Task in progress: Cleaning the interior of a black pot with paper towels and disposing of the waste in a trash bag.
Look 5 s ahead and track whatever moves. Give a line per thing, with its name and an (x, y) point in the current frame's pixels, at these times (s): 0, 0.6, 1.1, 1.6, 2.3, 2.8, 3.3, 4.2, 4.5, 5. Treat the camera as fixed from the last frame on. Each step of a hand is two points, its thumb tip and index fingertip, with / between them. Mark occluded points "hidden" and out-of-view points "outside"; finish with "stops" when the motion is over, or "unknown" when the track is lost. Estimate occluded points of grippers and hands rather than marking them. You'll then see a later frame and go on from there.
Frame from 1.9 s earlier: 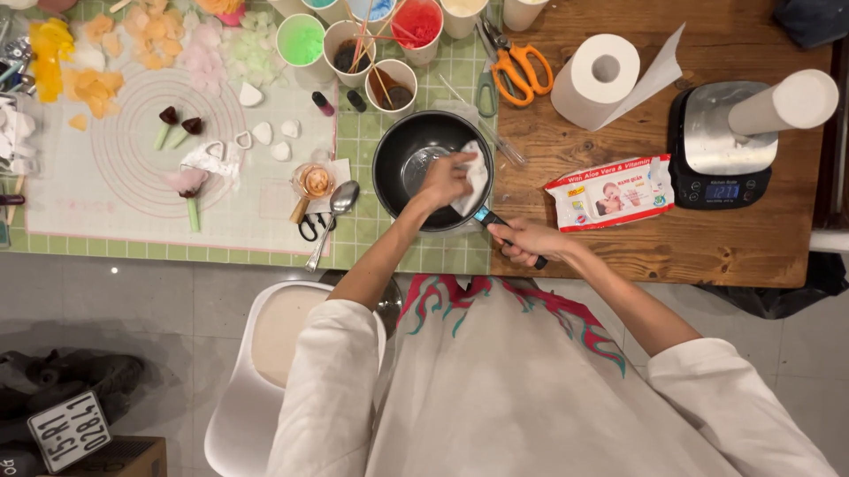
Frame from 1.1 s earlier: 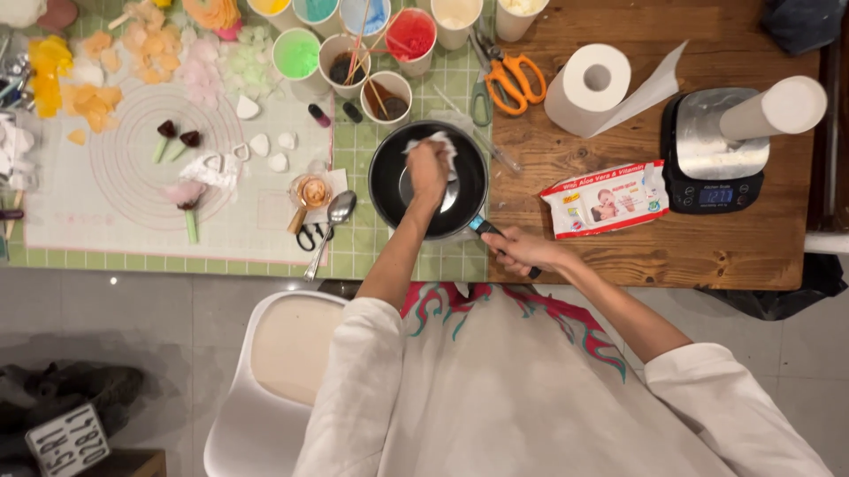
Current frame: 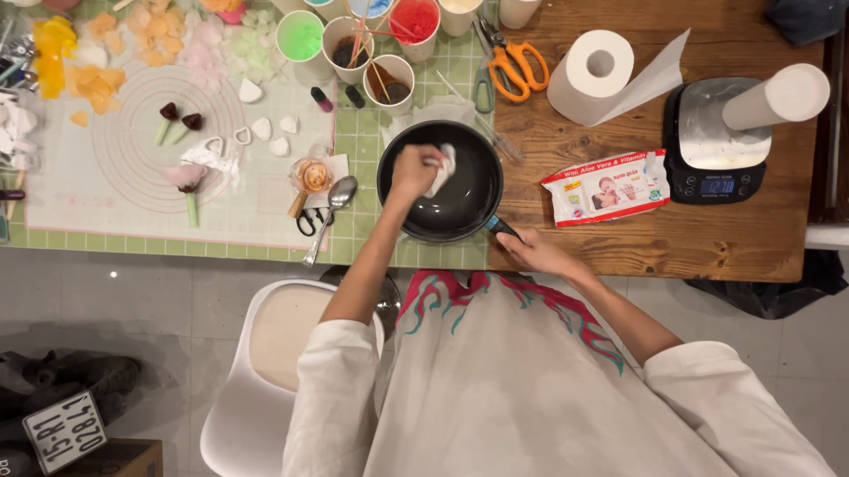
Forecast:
black pot with handle: (440, 182) (449, 146) (443, 150) (445, 153) (442, 152) (442, 152) (444, 155) (435, 160) stops
crumpled white wipe: (442, 168) (494, 178) (461, 171) (477, 187) (478, 193) (478, 196) (418, 161) (437, 204) stops
left hand: (442, 177)/(452, 170) (486, 182)/(499, 166) (445, 188)/(464, 180) (467, 202)/(479, 182) (478, 203)/(481, 183) (475, 200)/(479, 186) (413, 162)/(414, 150) (426, 208)/(441, 194) (428, 214)/(442, 199) (429, 221)/(446, 201)
right hand: (501, 237)/(518, 254) (502, 216)/(511, 225) (510, 212)/(516, 212) (501, 214)/(510, 221) stops

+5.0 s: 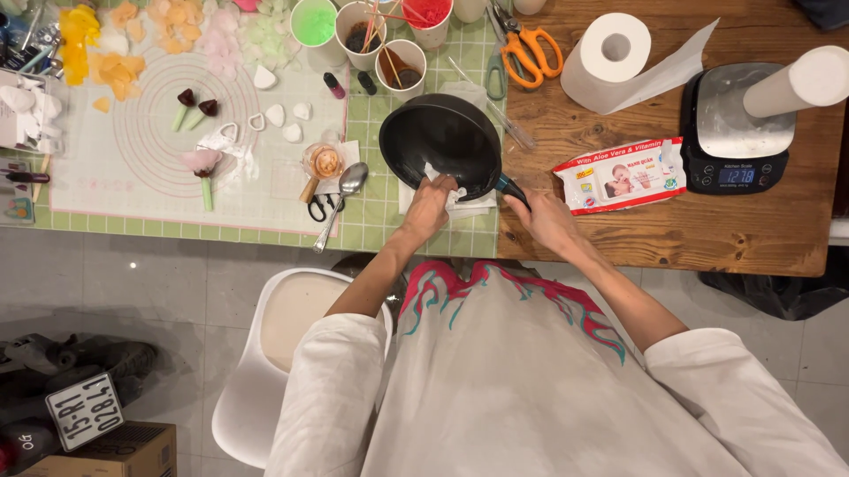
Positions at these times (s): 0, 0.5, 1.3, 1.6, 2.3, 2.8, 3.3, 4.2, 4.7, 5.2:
black pot with handle: (440, 147) (443, 138) (438, 146) (439, 144) (441, 141) (447, 139) (445, 141) (445, 143) (453, 135) (451, 135)
crumpled white wipe: (448, 189) (415, 161) (436, 186) (437, 184) (428, 177) (435, 173) (447, 187) (449, 193) (435, 192) (437, 184)
left hand: (438, 208)/(455, 188) (421, 168)/(409, 154) (423, 200)/(443, 183) (431, 201)/(443, 185) (436, 206)/(447, 190) (439, 180)/(436, 162) (441, 200)/(450, 180) (440, 209)/(454, 193) (433, 206)/(443, 195) (426, 201)/(437, 180)

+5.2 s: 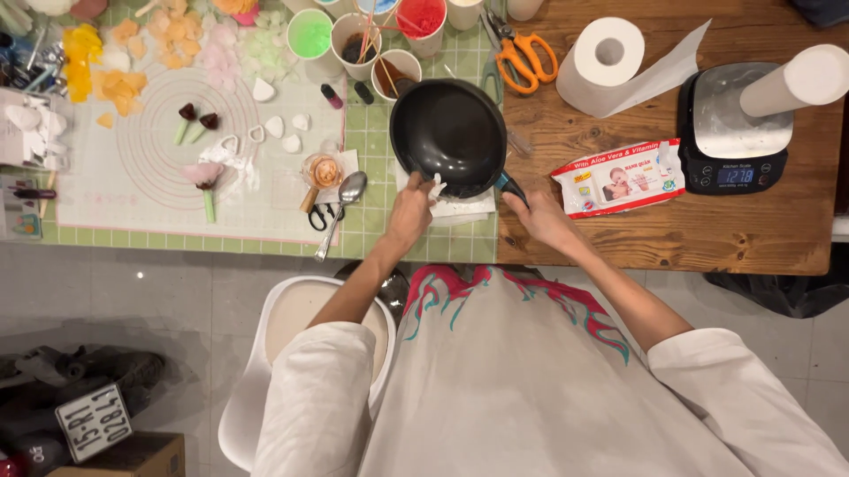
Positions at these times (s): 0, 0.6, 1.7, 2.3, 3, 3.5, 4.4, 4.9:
black pot with handle: (448, 138) (450, 141) (444, 142) (445, 142) (439, 147) stops
crumpled white wipe: (435, 187) (445, 193) (467, 190) (440, 168) (441, 182) (447, 185) (449, 195) (455, 192)
left hand: (425, 203)/(435, 183) (434, 207)/(444, 186) (465, 191)/(471, 188) (434, 170)/(432, 148) (418, 187)/(429, 176) (440, 189)/(444, 177) (437, 195)/(443, 187) (447, 199)/(446, 184)

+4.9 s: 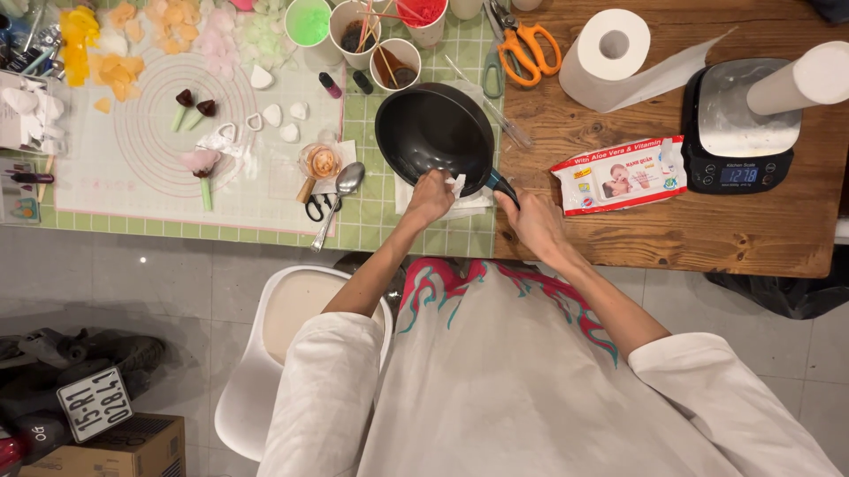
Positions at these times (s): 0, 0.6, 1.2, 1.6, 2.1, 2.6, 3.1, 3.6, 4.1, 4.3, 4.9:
crumpled white wipe: (456, 184) (456, 170) (441, 165) (439, 179) (445, 180) (460, 187) (467, 188) (466, 182) (469, 175) (444, 162) (463, 184)
left hand: (448, 191)/(448, 175) (448, 174)/(460, 171) (430, 172)/(436, 146) (436, 182)/(435, 174) (439, 183)/(439, 176) (455, 187)/(457, 183) (464, 189)/(466, 185) (468, 180)/(472, 174) (468, 173)/(472, 166) (441, 161)/(447, 148) (452, 184)/(461, 178)

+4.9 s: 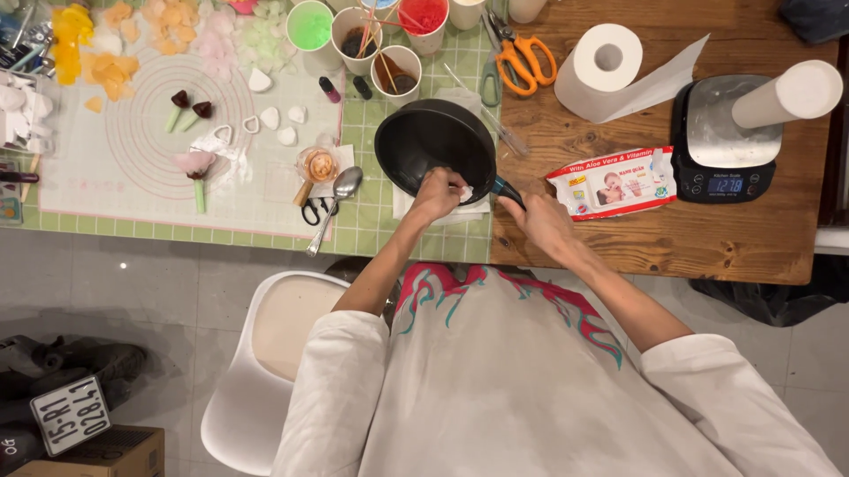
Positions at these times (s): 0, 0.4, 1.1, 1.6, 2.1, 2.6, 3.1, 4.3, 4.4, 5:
black pot with handle: (435, 152) (437, 152) (439, 147) (435, 149) (433, 153) (433, 155) (433, 156) (448, 153) (456, 153) (413, 140)
crumpled white wipe: (464, 192) (468, 199) (477, 199) (466, 199) (456, 199) (446, 199) (444, 206) (456, 172) (471, 163) (715, 182)
left hand: (454, 192)/(463, 186) (463, 195)/(468, 191) (475, 198)/(472, 196) (448, 204)/(459, 202) (442, 198)/(440, 200) (436, 197)/(448, 197) (432, 206)/(446, 204) (447, 179)/(454, 160) (459, 168)/(468, 146) (694, 172)/(709, 166)
right hand: (502, 202)/(522, 211) (503, 202)/(525, 214) (501, 200)/(523, 213) (500, 200)/(521, 212) (498, 200)/(517, 209) (498, 204)/(520, 217) (497, 205)/(515, 210) (499, 211)/(520, 235) (502, 212)/(519, 237) (655, 212)/(655, 204)

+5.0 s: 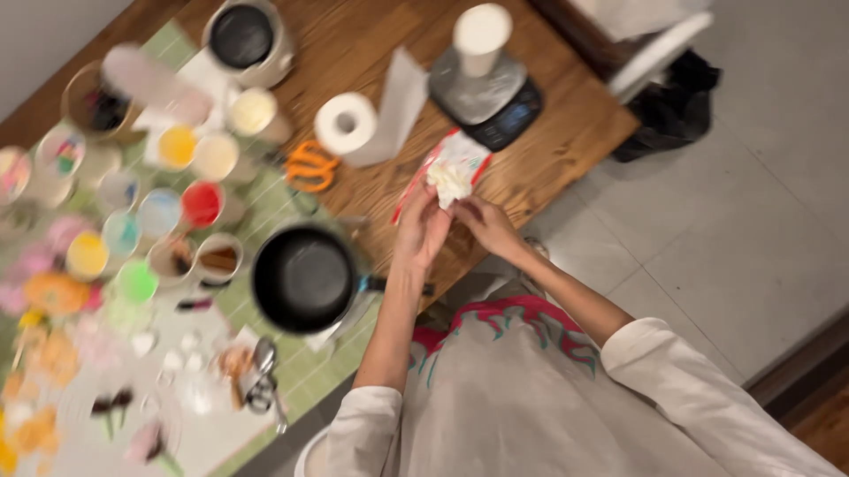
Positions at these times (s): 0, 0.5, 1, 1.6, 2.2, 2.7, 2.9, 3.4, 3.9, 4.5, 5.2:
black pot with handle: (305, 278) (305, 278) (305, 278) (305, 278) (305, 278) (305, 278) (305, 278) (305, 278) (305, 278) (246, 332) (252, 328)
crumpled white wipe: (450, 180) (657, 130) hidden hidden hidden hidden hidden hidden hidden hidden hidden
white paper roll: (349, 129) (349, 129) (349, 129) (349, 129) (349, 129) (325, 162) (318, 174) (307, 155) (334, 188) (310, 203) (310, 203)
white paper towel sheet: hidden hidden hidden hidden hidden hidden hidden hidden (336, 264) (227, 377) (262, 357)
left hand: (430, 187)/(436, 174) (651, 123)/(654, 127) (697, 87)/(708, 75) (666, 51)/(665, 84) (417, 187)/(397, 199) (294, 257)/(289, 260) (315, 239)/(267, 212) (327, 226)/(332, 213) (273, 264)/(305, 260) (189, 382)/(171, 379) (283, 361)/(263, 357)
right hand: (457, 212)/(457, 202) (657, 186)/(647, 189) (716, 197)/(704, 203) (685, 142)/(677, 145) (453, 162)/(441, 146) (313, 163)/(320, 121) (329, 155)/(337, 153) (321, 147)/(310, 130) (341, 175)/(321, 161) (343, 317)/(353, 332) (350, 316)/(365, 326)

